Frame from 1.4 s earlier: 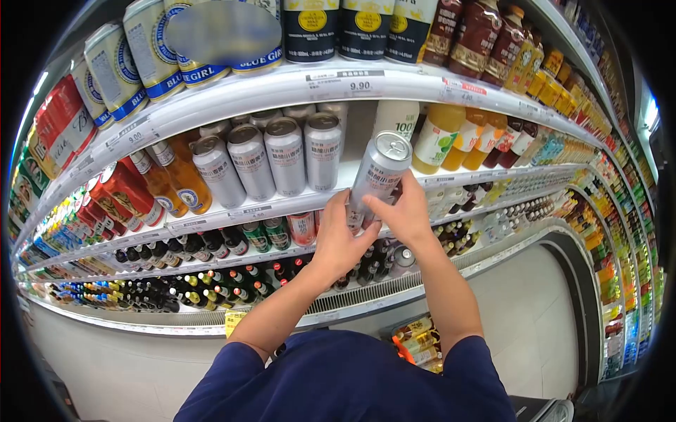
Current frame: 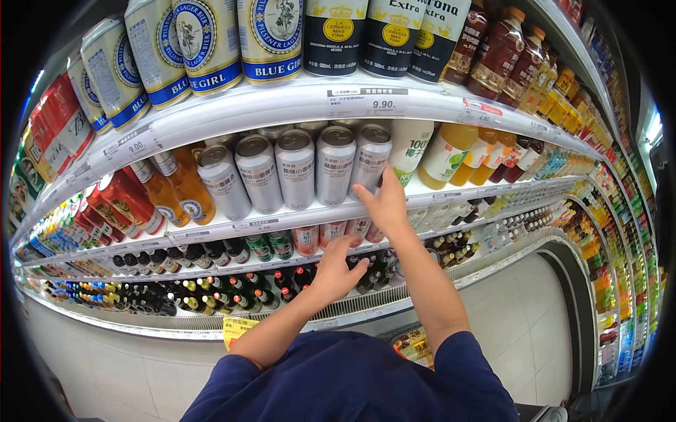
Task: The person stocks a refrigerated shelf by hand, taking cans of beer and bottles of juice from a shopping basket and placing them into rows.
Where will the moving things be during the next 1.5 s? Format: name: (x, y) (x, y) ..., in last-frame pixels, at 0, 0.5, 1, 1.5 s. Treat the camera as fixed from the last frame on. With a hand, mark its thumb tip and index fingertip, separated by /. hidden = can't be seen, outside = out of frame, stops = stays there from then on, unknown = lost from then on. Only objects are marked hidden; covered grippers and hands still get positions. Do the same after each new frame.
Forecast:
white coconut water bottle: (409, 148) (409, 148) (422, 151) (430, 153)
left hand: (366, 262)/(357, 239) (366, 272)/(359, 249) (372, 278)/(364, 256) (377, 284)/(372, 263)
right hand: (357, 186)/(374, 163) (394, 189)/(427, 172) (392, 174)/(418, 157) (399, 175)/(425, 158)

